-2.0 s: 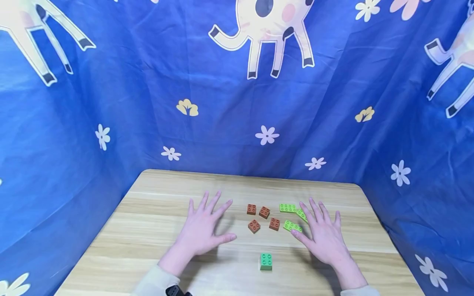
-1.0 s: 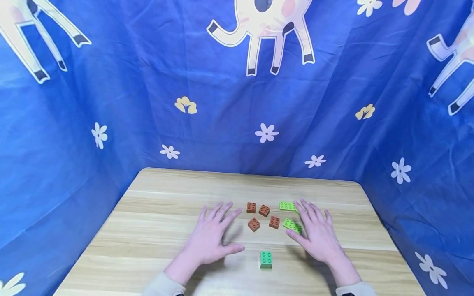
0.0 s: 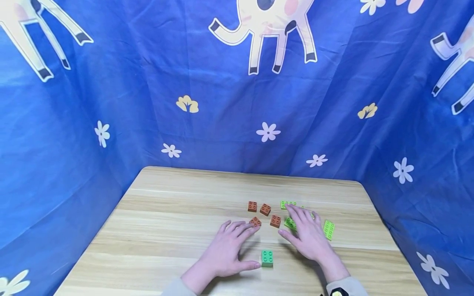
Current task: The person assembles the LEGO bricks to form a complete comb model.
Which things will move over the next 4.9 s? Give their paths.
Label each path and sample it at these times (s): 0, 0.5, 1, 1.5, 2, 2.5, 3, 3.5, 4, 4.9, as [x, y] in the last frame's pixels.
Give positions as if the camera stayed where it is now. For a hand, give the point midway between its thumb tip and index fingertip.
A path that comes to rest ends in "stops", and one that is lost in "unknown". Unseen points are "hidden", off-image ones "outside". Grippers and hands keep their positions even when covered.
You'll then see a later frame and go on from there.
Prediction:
left hand: [247, 246] [253, 251] [259, 254] [260, 255] [261, 256] [259, 261] stops
right hand: [271, 218] [267, 218] [266, 220] [264, 220] stops

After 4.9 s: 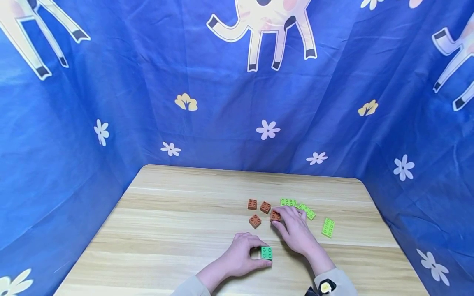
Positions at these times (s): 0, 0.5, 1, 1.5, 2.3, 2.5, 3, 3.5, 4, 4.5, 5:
brown square LEGO brick: [276, 216] [273, 219] [271, 225] [270, 234] [268, 245] stops
right hand: [261, 217] [258, 220] [257, 226] [254, 236] [252, 248] [252, 250] stops

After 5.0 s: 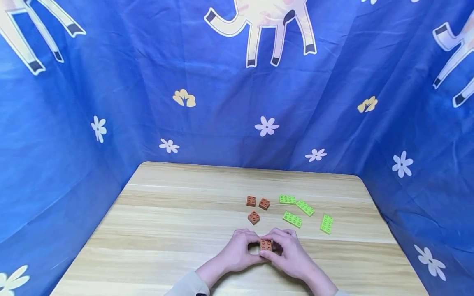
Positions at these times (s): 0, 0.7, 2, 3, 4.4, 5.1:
right hand: [248, 248] [247, 249] [252, 246] [277, 229] [283, 220] [283, 219]

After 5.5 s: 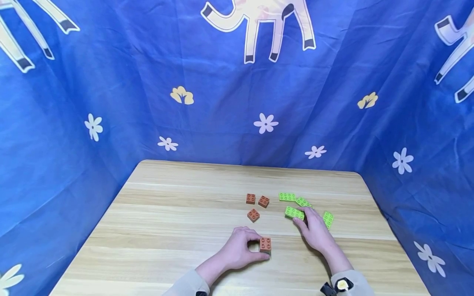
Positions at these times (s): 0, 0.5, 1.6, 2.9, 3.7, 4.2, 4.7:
lime green 2x4 LEGO plate: [295, 214] [291, 211] [278, 224] [271, 240] stops
right hand: [284, 213] [280, 211] [266, 225] [259, 243] stops

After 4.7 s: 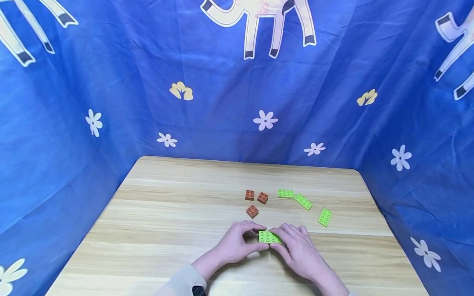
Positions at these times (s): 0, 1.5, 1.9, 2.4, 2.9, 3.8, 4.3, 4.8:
left hand: [256, 240] [256, 242] [256, 242] [255, 242] [253, 242] [242, 215] [243, 211] [245, 212]

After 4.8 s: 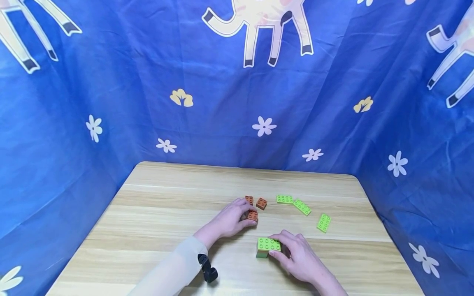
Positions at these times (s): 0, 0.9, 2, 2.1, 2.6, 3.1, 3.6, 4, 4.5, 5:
brown square LEGO brick: [253, 216] [259, 222] [265, 239] stops
left hand: [244, 218] [252, 223] [258, 243] stops

